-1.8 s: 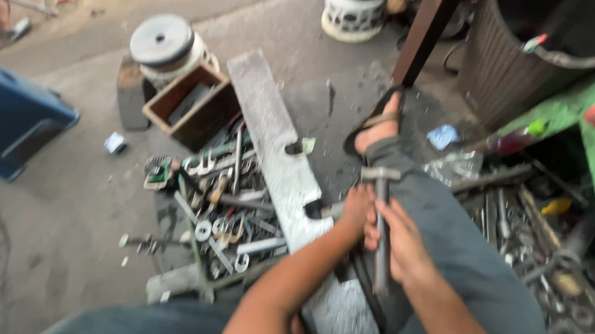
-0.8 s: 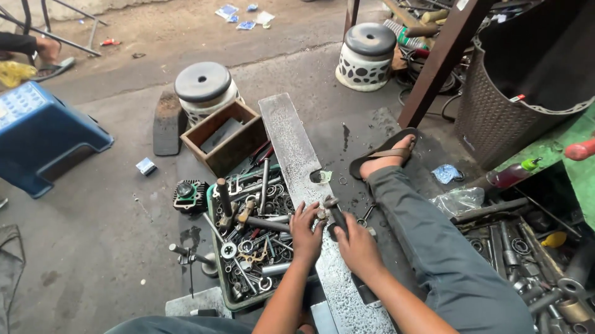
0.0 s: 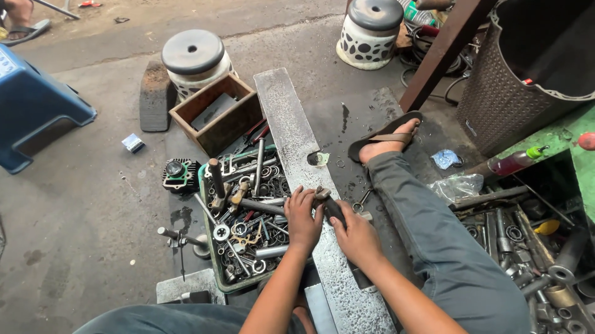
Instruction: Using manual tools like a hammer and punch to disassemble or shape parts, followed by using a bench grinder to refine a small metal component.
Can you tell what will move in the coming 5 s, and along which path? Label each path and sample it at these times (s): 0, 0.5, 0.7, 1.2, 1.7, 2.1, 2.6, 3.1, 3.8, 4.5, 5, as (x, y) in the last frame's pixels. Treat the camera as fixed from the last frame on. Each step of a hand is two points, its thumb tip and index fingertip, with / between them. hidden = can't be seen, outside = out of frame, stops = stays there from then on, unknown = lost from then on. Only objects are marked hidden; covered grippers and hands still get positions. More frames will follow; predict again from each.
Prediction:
small hammer with dark handle: (338, 218) (343, 214) (344, 211) (340, 217) (346, 212) (344, 217) (347, 213) (341, 215) (343, 216) (355, 206) (360, 205)
short metal punch: (317, 199) (320, 200) (318, 201) (319, 202) (320, 201) (321, 200) (319, 203) (316, 204) (314, 195) (320, 185) (317, 180)
left hand: (321, 207)/(318, 196) (323, 207)/(318, 195) (323, 206)/(318, 195) (324, 207)/(320, 194) (325, 206)/(320, 194) (324, 207)/(322, 195) (324, 207)/(319, 198) (323, 209)/(319, 197) (322, 197)/(314, 188) (325, 182)/(317, 184) (321, 184)/(317, 173)
right hand: (334, 219)/(338, 201) (338, 216)/(345, 199) (337, 216)/(344, 195) (334, 221)/(341, 199) (339, 216)/(346, 196) (338, 221)/(344, 199) (342, 217)/(346, 201) (337, 221)/(342, 202) (340, 223)/(342, 208) (350, 213)/(347, 202) (355, 210)/(352, 197)

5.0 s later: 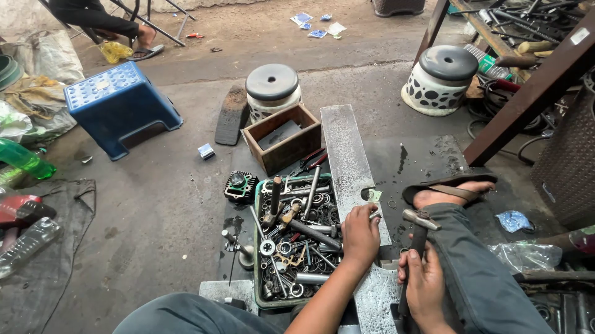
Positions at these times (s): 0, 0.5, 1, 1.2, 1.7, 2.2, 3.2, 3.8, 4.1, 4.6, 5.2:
small hammer with dark handle: (416, 249) (399, 252) (393, 252) (391, 254) (389, 254) (391, 253) (395, 254) (393, 256) (400, 253) (399, 254) (397, 262)
short metal punch: (374, 214) (375, 235) (375, 233) (375, 235) hidden hidden hidden hidden (376, 238) (376, 237) hidden
left hand: (377, 219)/(374, 208) (376, 238)/(375, 226) (377, 240)/(373, 228) (376, 240)/(373, 228) (373, 236)/(370, 225) (376, 243)/(375, 230) (376, 244)/(375, 233) (377, 244)/(378, 232) (379, 244)/(377, 234) (377, 243)/(376, 231) (376, 243)/(374, 230)
right hand: (411, 252)/(408, 238) (392, 256)/(396, 245) (388, 259)/(396, 243) (386, 260)/(396, 244) (384, 260)/(394, 242) (387, 258)/(395, 241) (390, 259)/(399, 244) (391, 260)/(399, 247) (396, 257)/(405, 247) (394, 260)/(405, 251) (386, 258)/(393, 263)

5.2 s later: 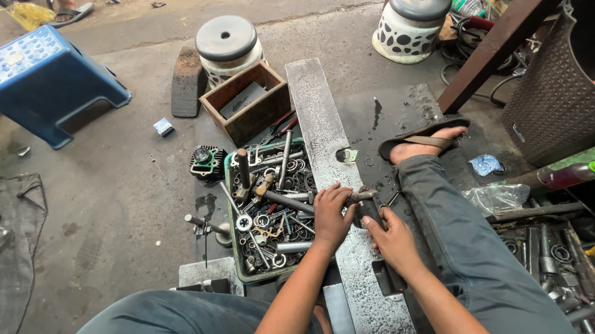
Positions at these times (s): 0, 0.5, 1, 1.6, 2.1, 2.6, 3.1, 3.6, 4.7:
right hand: (365, 220)/(372, 223) (364, 220)/(370, 211) (366, 222)/(371, 199) (370, 221)/(376, 196) (366, 220)/(372, 199) (364, 221)/(370, 198) (367, 218)/(372, 198) stops

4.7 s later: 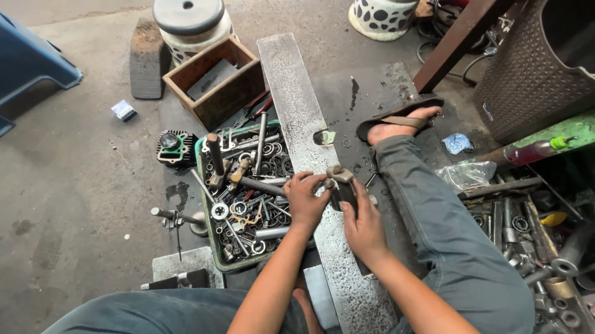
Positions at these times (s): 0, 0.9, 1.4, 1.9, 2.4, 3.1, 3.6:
small hammer with dark handle: (350, 198) (357, 198) (346, 198) (352, 197) (352, 191) (362, 197) (475, 191)
short metal punch: (328, 186) (327, 184) (326, 185) (326, 185) (320, 174) (275, 194) (326, 172)
left hand: (331, 190)/(327, 179) (330, 188)/(326, 178) (330, 188)/(325, 177) (331, 190)/(327, 178) (327, 181)/(320, 170) (287, 198)/(277, 188) (346, 181)/(339, 167)
right hand: (345, 204)/(354, 177) (347, 204)/(356, 179) (348, 202)/(354, 185) (348, 202)/(356, 187) (348, 199)/(352, 189) (357, 202)/(364, 191) (442, 170)/(425, 178)

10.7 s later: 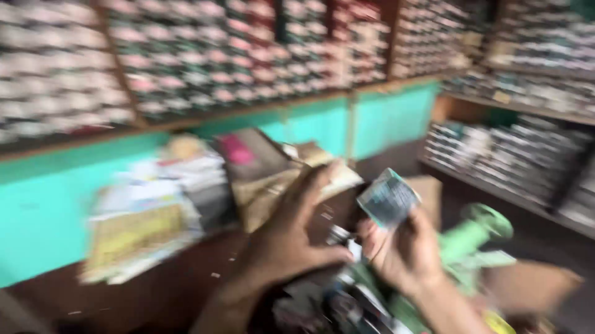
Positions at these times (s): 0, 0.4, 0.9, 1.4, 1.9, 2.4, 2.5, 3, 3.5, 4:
small dark green parts box: (389, 199) outside outside outside outside outside outside outside outside outside
left hand: (349, 258)/(334, 160) outside outside unknown
right hand: (412, 202)/(385, 197) outside outside unknown

